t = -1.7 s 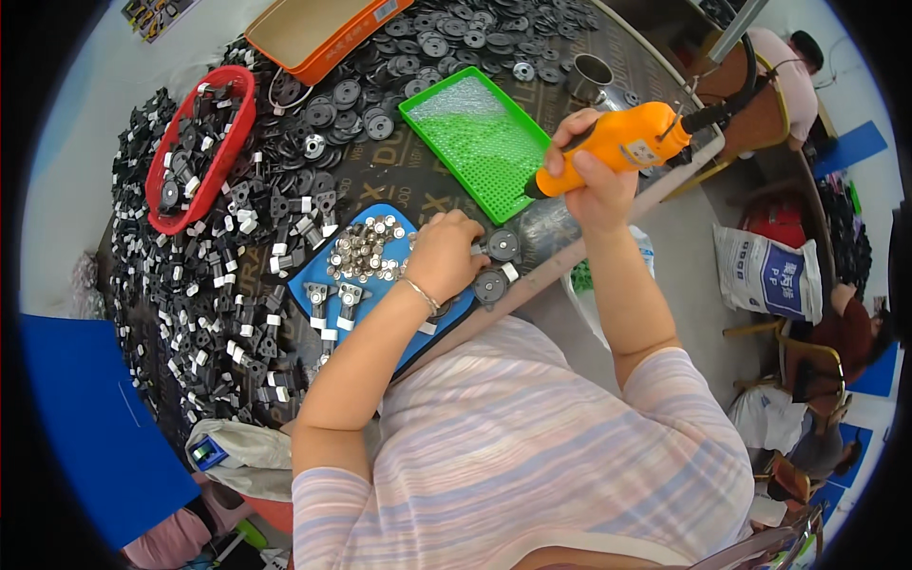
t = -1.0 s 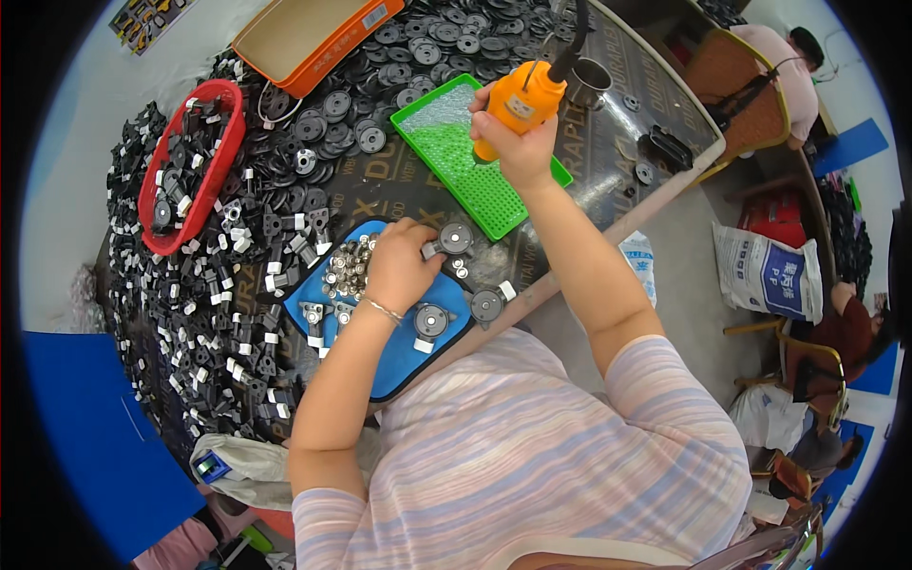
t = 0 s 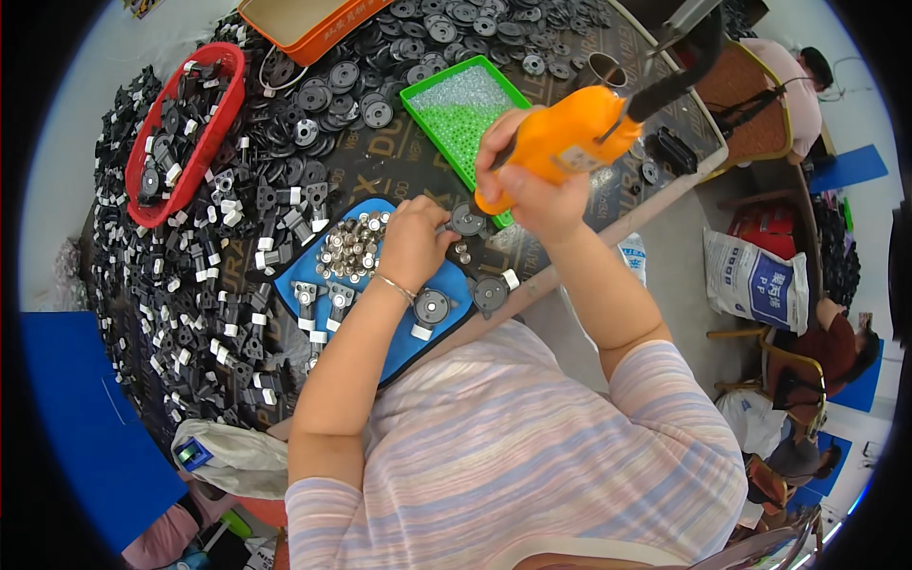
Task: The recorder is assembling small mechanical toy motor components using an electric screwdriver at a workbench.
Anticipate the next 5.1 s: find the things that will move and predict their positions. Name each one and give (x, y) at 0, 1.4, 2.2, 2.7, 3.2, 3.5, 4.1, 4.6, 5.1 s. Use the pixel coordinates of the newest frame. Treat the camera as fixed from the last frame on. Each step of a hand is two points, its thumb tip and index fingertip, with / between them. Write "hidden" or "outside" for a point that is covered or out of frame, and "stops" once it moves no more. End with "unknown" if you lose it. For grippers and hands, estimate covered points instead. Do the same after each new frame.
orange electric screwdriver: (566, 142) (538, 89) (534, 86) (553, 86) (571, 160) (597, 161) (608, 156) (614, 152) (563, 146)
black motor assembly with disc and white tip: (429, 309) (429, 309) (429, 309) (429, 309) (429, 309) (429, 309) (433, 306) (455, 218) (457, 216)
left hand: (451, 238)/(446, 222) (453, 236)/(450, 221) (454, 236)/(451, 221) (454, 236)/(451, 221) (453, 233)/(451, 218) (444, 230)/(439, 219) (429, 313)/(409, 277) (464, 236)/(446, 209) (468, 234)/(456, 193)
right hand: (497, 170)/(497, 133) (489, 110)/(485, 86) (485, 97)/(491, 76) (502, 96)/(508, 73) (509, 193)/(506, 158) (543, 189)/(535, 152) (574, 175)/(561, 140) (571, 166)/(564, 132) (497, 169)/(502, 136)

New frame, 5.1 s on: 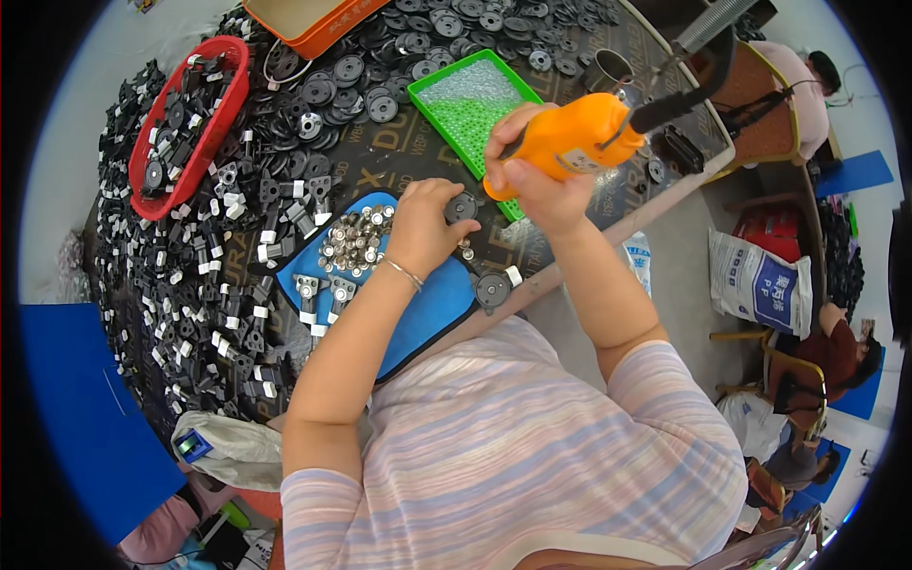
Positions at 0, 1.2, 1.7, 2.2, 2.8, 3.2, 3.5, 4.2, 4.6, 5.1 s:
orange electric screwdriver: (567, 142) (544, 90) (533, 85) (528, 83) (534, 147) (510, 152) (599, 123) (628, 131) (597, 100) (550, 84)
black motor assembly with disc and white tip: (493, 289) (493, 289) (493, 289) (493, 289) (493, 289) (493, 289) (493, 289) (489, 282) (464, 220) (466, 213)
right hand: (500, 164)/(506, 131) (492, 103)/(499, 79) (481, 102)/(489, 78) (478, 99)/(485, 78) (476, 182)/(473, 150) (452, 195)/(453, 161) (553, 166)/(526, 120) (590, 146)/(582, 111) (547, 102)/(561, 76) (499, 94)/(510, 71)

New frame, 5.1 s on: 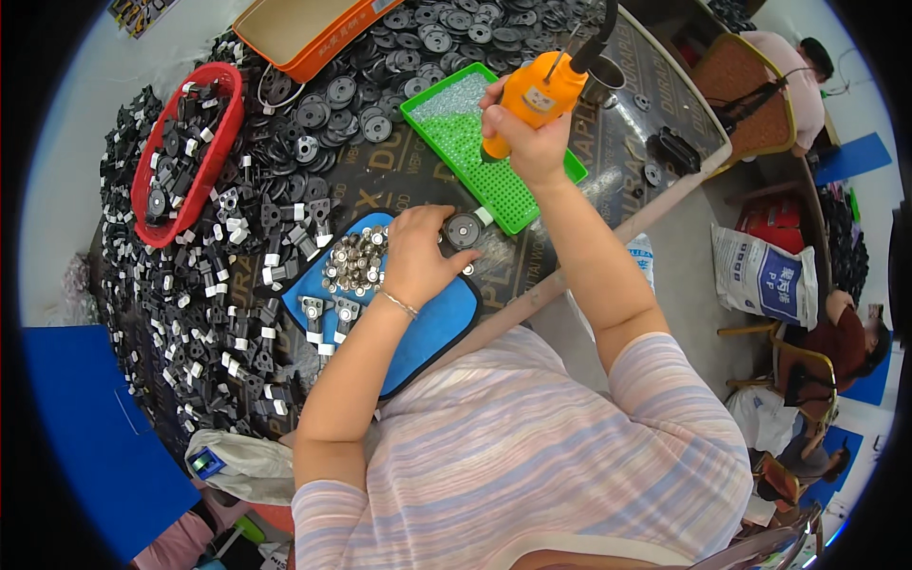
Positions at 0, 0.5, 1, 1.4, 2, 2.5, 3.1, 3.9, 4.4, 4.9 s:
orange electric screwdriver: (537, 97) (537, 92) (521, 160) (514, 166) (553, 88) (528, 90) (568, 127) (515, 179) (554, 159) (594, 171)
black motor assembly with disc and white tip: (463, 229) (464, 231) (459, 235) (456, 235) (464, 231) (464, 231) (463, 232) (457, 237) (296, 165) hidden
green perforated screw tray: (482, 145) (482, 145) (482, 145) (482, 145) (482, 145) (482, 145) (482, 145) (482, 145) (482, 146) (470, 165)
left hand: (471, 256)/(453, 213) (475, 252)/(457, 217) (476, 251)/(460, 218) (476, 250)/(459, 226) (476, 254)/(456, 218) (476, 254)/(456, 218) (476, 254)/(457, 217) (476, 252)/(462, 217) (328, 185)/(290, 153) (336, 278)/(318, 245)
right hand: (487, 111)/(497, 87) (487, 104)/(497, 87) (460, 198)/(462, 164) (449, 205)/(452, 174) (501, 97)/(509, 76) (479, 102)/(487, 81) (515, 156)/(507, 123) (461, 223)/(458, 191) (507, 184)/(511, 153) (545, 189)/(554, 152)

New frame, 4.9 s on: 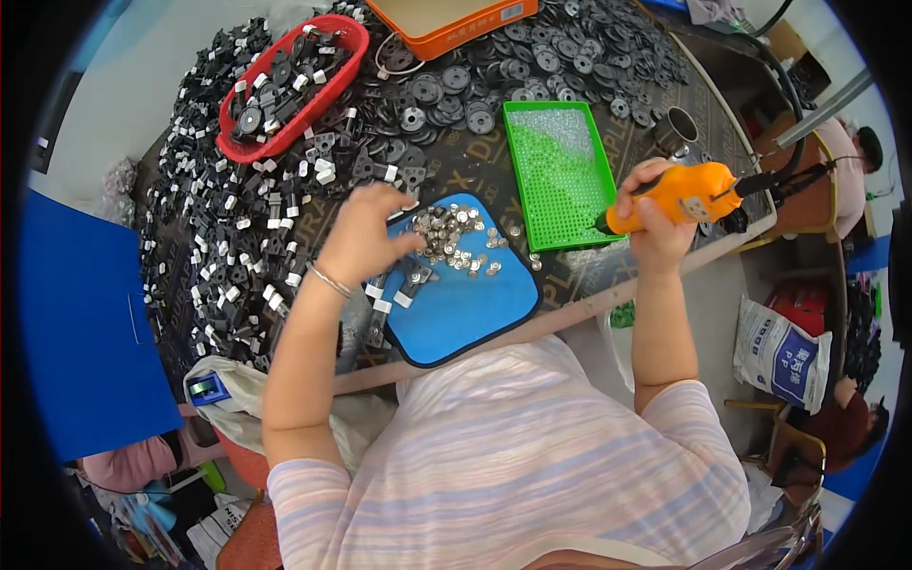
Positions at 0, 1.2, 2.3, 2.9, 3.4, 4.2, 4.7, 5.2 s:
orange electric screwdriver: (674, 197) (679, 222) (640, 213) (621, 210) stops
black three-arm bracket with white tip: (415, 281) (490, 294) (478, 301) stops
black plastic disc: (412, 120) (412, 120) (412, 120) (412, 120) (412, 120) (412, 120) (438, 159) (447, 173)
left hand: (416, 241)/(407, 207) (496, 310)/(474, 283) (424, 158)/(419, 149) (465, 277)/(445, 264) (492, 319)/(470, 296) (465, 346)/(450, 313) (407, 350)/(381, 322) (405, 349)/(363, 321)
right hand: (633, 202)/(645, 175) (640, 230)/(648, 197) (616, 245)/(656, 179) (512, 321)/(510, 289) (487, 324)/(479, 282) (487, 320)/(479, 283) (441, 179)/(444, 148) (446, 183)/(456, 154)

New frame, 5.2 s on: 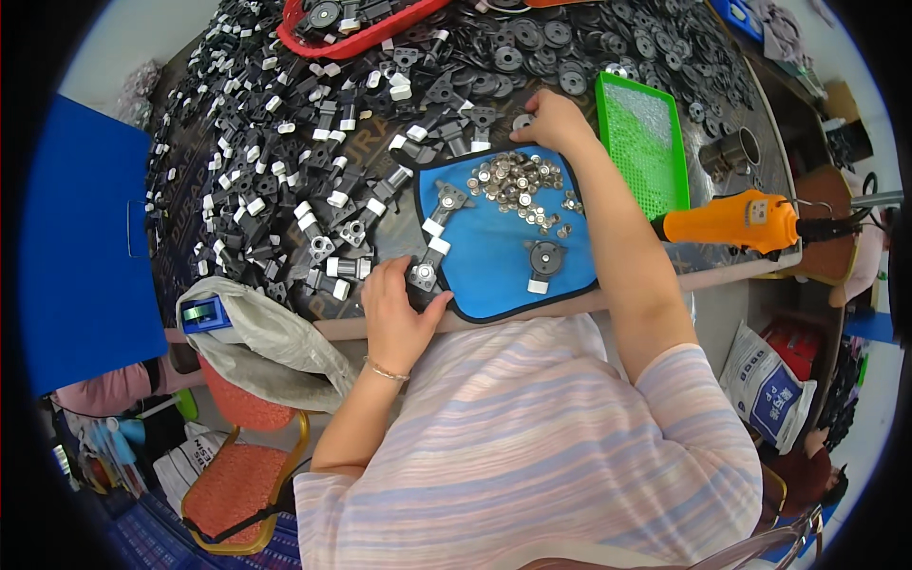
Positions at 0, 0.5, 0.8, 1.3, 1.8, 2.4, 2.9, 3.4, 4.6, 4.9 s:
black three-arm bracket with white tip: (425, 272) (470, 284) (480, 270) (482, 268) (485, 264) stops
black three-arm bracket with white tip: (449, 202) (449, 202) (449, 202) (449, 202) (449, 202) (449, 202) (450, 203) (446, 221) stops
black plastic disc: (523, 123) (488, 228) (495, 223) (495, 222) (478, 259) stops
black plastic disc: hidden hidden hidden hidden hidden hidden hidden (558, 85) (448, 217) (444, 219)
left hand: (446, 298)/(406, 259) (462, 310)/(457, 256) (466, 294)/(474, 238) (471, 286)/(472, 231) (462, 268)/(464, 221) (457, 268)/(455, 221) (441, 215)/(446, 171) (454, 241)/(442, 205) (462, 239)/(440, 205) (463, 238)/(437, 201)
right hand: (518, 133)/(531, 107) (508, 224)/(497, 221) (518, 228)/(501, 211) (517, 227)/(478, 212) (500, 265)/(468, 239) (499, 279)/(477, 240) (549, 120)/(561, 89) (553, 98)/(568, 81) (454, 203)/(465, 198) (451, 203)/(465, 198)

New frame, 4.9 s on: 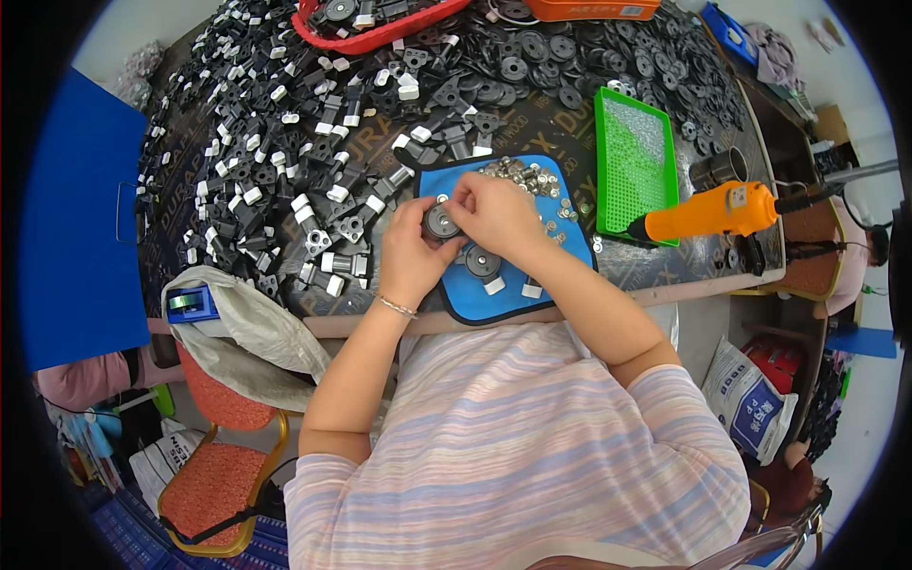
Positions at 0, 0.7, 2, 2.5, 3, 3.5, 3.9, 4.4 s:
orange electric screwdriver: (710, 212) (710, 212) (710, 212) (710, 212) (714, 209) (731, 215) (731, 211) (728, 208)
black three-arm bracket with white tip: (533, 284) (533, 284) (533, 284) (533, 284) (533, 284) (593, 282) (595, 268) (592, 268)
black three-arm bracket with white tip: (440, 224) (444, 225) (443, 223) (438, 227) (422, 225) (479, 263) stops
black plastic disc: (539, 264) (539, 264) (539, 264) (539, 264) (539, 264) (597, 278) (598, 263) (595, 262)
black plastic disc: (442, 221) (444, 224) (444, 222) (438, 225) (423, 221) (475, 260) stops
left hand: (459, 241)/(436, 203) (460, 241)/(439, 206) (451, 236)/(433, 202) (452, 246)/(432, 207) (435, 239)/(418, 203) (594, 295)/(603, 259) (598, 282)/(600, 250) (598, 283)/(598, 250)
right hand: (450, 205)/(464, 201) (459, 211)/(461, 199) (540, 252)/(541, 217) (648, 302)/(697, 290) (670, 203)/(696, 172) (702, 196)/(720, 183) (702, 191)/(718, 182) (700, 189)/(714, 180)

